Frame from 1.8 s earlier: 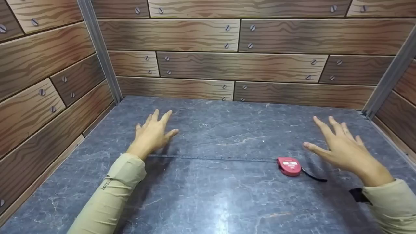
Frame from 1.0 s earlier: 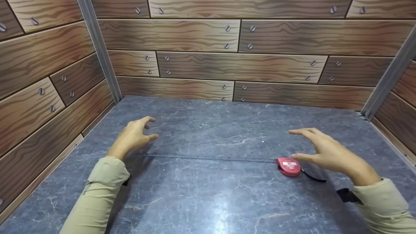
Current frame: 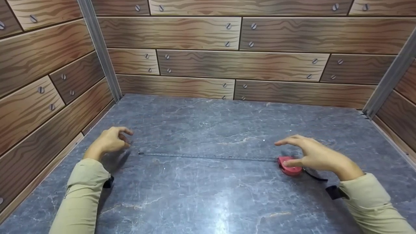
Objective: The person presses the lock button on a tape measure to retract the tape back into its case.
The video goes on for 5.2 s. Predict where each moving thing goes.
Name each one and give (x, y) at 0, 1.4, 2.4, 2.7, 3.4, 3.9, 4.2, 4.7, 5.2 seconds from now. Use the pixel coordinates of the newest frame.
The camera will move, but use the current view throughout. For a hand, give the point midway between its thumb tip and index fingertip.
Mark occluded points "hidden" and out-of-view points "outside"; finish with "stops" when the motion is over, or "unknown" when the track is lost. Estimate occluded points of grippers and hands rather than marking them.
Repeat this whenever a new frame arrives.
red tape measure: (290, 166) (290, 165) (292, 166) (297, 164) (321, 158) (326, 156) (326, 156) (322, 153) (320, 152)
left hand: (140, 144) (149, 154) (151, 155) (152, 152) (157, 134) stops
right hand: (281, 156) (281, 168) (289, 172) (294, 170) (316, 165) (320, 163) (320, 164) (319, 164) (316, 161)

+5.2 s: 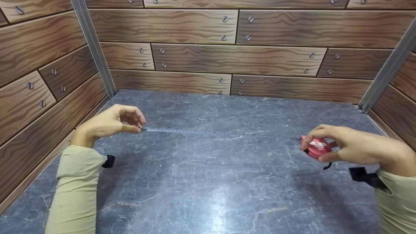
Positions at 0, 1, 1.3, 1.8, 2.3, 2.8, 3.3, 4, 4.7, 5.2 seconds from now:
red tape measure: (317, 148) (313, 149) (312, 149) (309, 148) (306, 148) (304, 148) (302, 147) (299, 147) (298, 148) (295, 149)
left hand: (150, 131) (154, 133) (156, 131) (158, 130) (160, 130) (161, 130) (162, 131) (163, 131) (164, 132) (166, 133)
right hand: (312, 157) (307, 155) (306, 153) (304, 151) (302, 151) (301, 150) (299, 150) (296, 150) (295, 151) (293, 151)

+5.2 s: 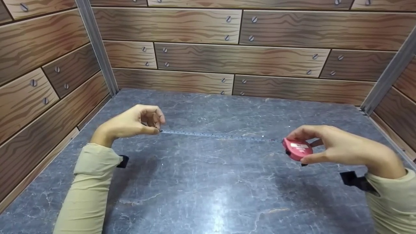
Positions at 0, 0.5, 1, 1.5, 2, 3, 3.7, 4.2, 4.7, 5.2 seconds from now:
red tape measure: (298, 150) (295, 150) (293, 150) (291, 151) (290, 150) (287, 152) (286, 152) (286, 148) (283, 148) (282, 148)
left hand: (168, 132) (170, 133) (172, 134) (174, 134) (174, 134) (176, 136) (178, 137) stops
right hand: (295, 152) (293, 153) (290, 153) (290, 154) (288, 154) (285, 155) (284, 156) (283, 153) (281, 152) (279, 152)

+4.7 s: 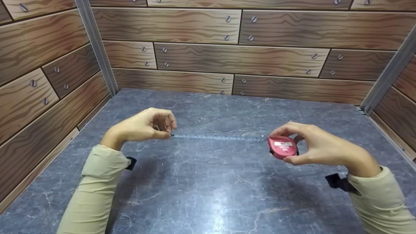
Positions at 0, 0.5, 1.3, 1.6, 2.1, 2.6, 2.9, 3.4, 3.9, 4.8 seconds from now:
red tape measure: (283, 148) (281, 148) (278, 148) (275, 148) (271, 149) (268, 149) (267, 149) (264, 149) (263, 150) (260, 151)
left hand: (180, 137) (180, 137) (182, 138) (183, 138) (185, 138) (186, 139) (188, 139) (190, 140) (191, 142) (195, 142)
right hand: (280, 152) (279, 152) (277, 152) (275, 153) (272, 154) (270, 154) (269, 154) (265, 155) (264, 155) (261, 156)

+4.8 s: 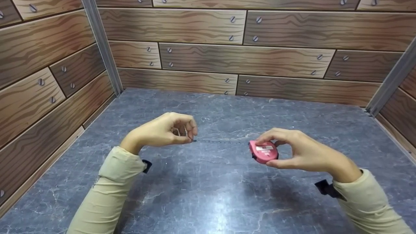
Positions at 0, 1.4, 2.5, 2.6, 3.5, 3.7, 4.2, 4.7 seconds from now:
red tape measure: (264, 151) (257, 155) (251, 159) (251, 159) (247, 162) (247, 162) (245, 162) (245, 164)
left hand: (199, 142) (209, 143) (216, 146) (216, 146) (219, 150) (221, 149) (225, 150) (229, 153)
right hand: (265, 157) (261, 161) (255, 165) (255, 164) (252, 166) (251, 167) stops

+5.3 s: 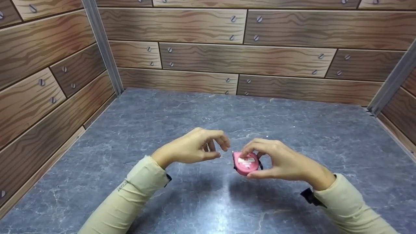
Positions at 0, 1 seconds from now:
red tape measure: (246, 163) (247, 154)
left hand: (230, 154) (223, 148)
right hand: (249, 168) (249, 159)

